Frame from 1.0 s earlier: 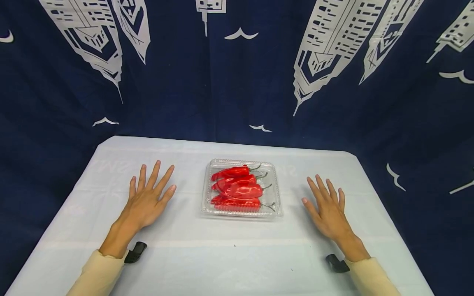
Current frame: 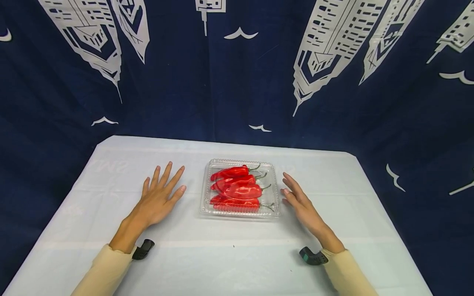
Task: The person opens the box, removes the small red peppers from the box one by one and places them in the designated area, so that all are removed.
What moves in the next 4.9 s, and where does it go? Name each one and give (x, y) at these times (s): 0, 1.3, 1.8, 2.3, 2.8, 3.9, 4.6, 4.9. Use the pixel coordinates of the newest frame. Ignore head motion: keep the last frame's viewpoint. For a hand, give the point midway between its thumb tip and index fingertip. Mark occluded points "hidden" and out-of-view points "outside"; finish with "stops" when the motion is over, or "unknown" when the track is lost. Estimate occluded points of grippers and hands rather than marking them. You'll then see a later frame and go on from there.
left hand: (189, 178) (209, 191) (208, 190) (209, 191) (209, 194) (211, 203) (211, 210) (212, 207)
right hand: (289, 181) (281, 185) stops

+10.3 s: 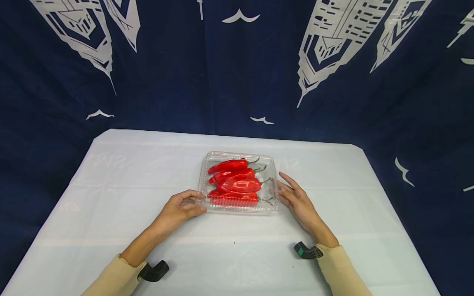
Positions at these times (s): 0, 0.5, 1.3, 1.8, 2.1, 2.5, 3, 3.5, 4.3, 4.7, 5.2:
right hand: (285, 181) (285, 183) (283, 186) (282, 188) (282, 197) (280, 197) (280, 204) (282, 207) stops

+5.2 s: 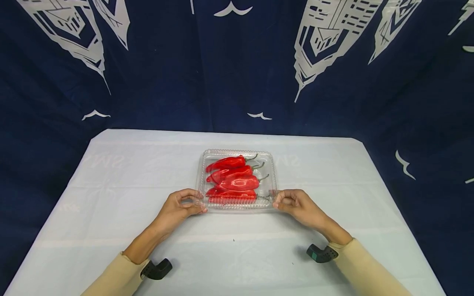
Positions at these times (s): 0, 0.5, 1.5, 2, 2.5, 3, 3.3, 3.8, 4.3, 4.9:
right hand: (280, 207) (280, 206) (280, 205) (279, 204) (278, 204) (281, 203) (285, 200) (287, 195) (287, 185) (279, 174)

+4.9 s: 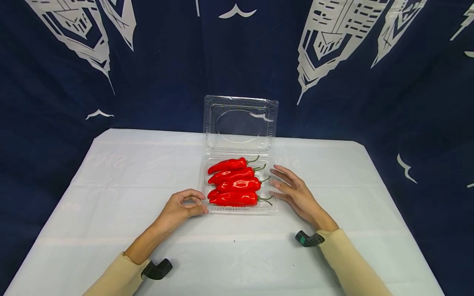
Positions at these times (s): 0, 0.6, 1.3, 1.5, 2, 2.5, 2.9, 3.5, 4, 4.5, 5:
left hand: (211, 204) (211, 204) (211, 205) (209, 201) (210, 175) (222, 162) (226, 159) (236, 163) (239, 167) stops

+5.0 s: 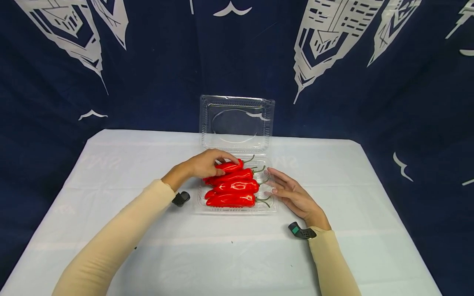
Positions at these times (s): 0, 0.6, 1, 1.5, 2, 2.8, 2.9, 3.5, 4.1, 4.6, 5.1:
small red pepper: (228, 167) (228, 168) (226, 166) (216, 160) (198, 157) (159, 158) (153, 159) (130, 167) (120, 173) stops
left hand: (237, 168) (238, 171) (236, 168) (228, 161) (209, 157) (173, 154) (166, 155) (142, 161) (131, 165) stops

